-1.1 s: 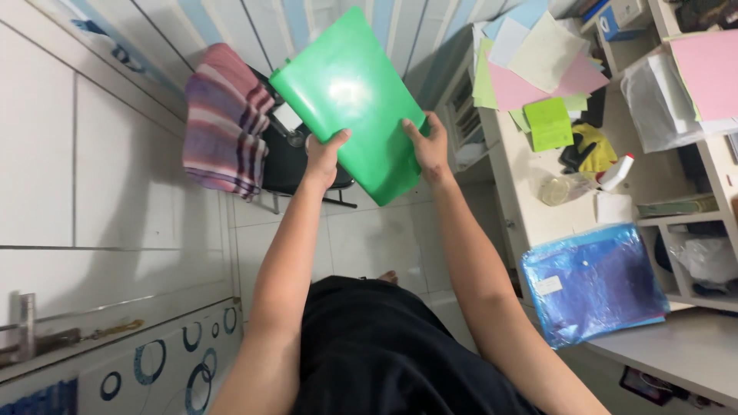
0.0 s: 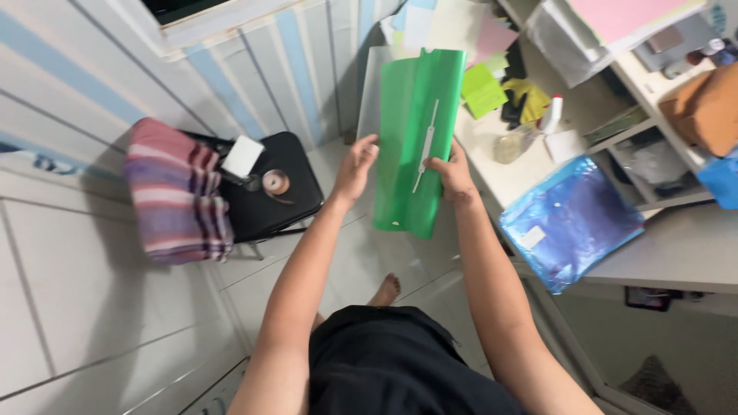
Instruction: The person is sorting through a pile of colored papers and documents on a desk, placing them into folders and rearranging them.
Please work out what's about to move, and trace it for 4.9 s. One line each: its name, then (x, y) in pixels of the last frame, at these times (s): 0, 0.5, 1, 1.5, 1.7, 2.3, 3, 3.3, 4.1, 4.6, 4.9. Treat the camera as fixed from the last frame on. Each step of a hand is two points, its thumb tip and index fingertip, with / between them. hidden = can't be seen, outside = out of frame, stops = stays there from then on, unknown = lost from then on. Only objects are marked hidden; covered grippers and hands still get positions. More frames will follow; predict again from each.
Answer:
green plastic folder with clear cover: (417, 141) (471, 119) (461, 61) (454, 55) (457, 56) (465, 111) (545, 219) (559, 224) (575, 219) stops
left hand: (375, 148)/(375, 136) (379, 105)/(408, 111) (451, 61)/(453, 44) (445, 27)/(446, 17) (452, 26)/(457, 11) (431, 90)/(443, 74) (509, 197)/(510, 195) (538, 208)/(531, 196) (414, 138)/(412, 133) (252, 167)/(249, 162) (243, 172)/(242, 168)
right hand: (421, 163)/(427, 139) (482, 128)/(494, 105) (460, 49)/(478, 36) (537, 3)/(511, 8) (502, 25)/(527, 15) (470, 113)/(492, 103) (547, 254)/(570, 253) (554, 244)/(572, 250) (450, 86)/(459, 60) (295, 138)/(287, 122) (276, 157)/(274, 145)

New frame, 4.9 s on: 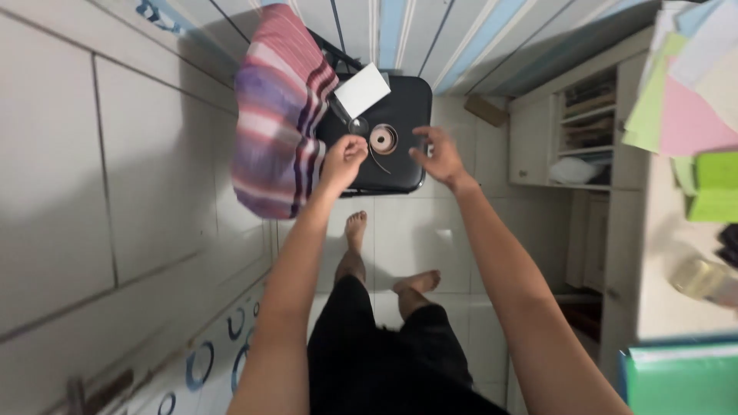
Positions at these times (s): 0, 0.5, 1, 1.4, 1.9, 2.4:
roll of peach ribbon tape: (383, 139) (382, 138) (422, 147) (553, 173) (730, 327) outside
left hand: (364, 152)/(364, 142) (383, 149)/(371, 140) (420, 156)/(411, 142) (538, 185)/(528, 158) (709, 330)/(737, 296) outside
right hand: (412, 151)/(416, 130) (384, 155)/(386, 120) (416, 164)/(427, 131) (570, 231)/(582, 203) outside outside

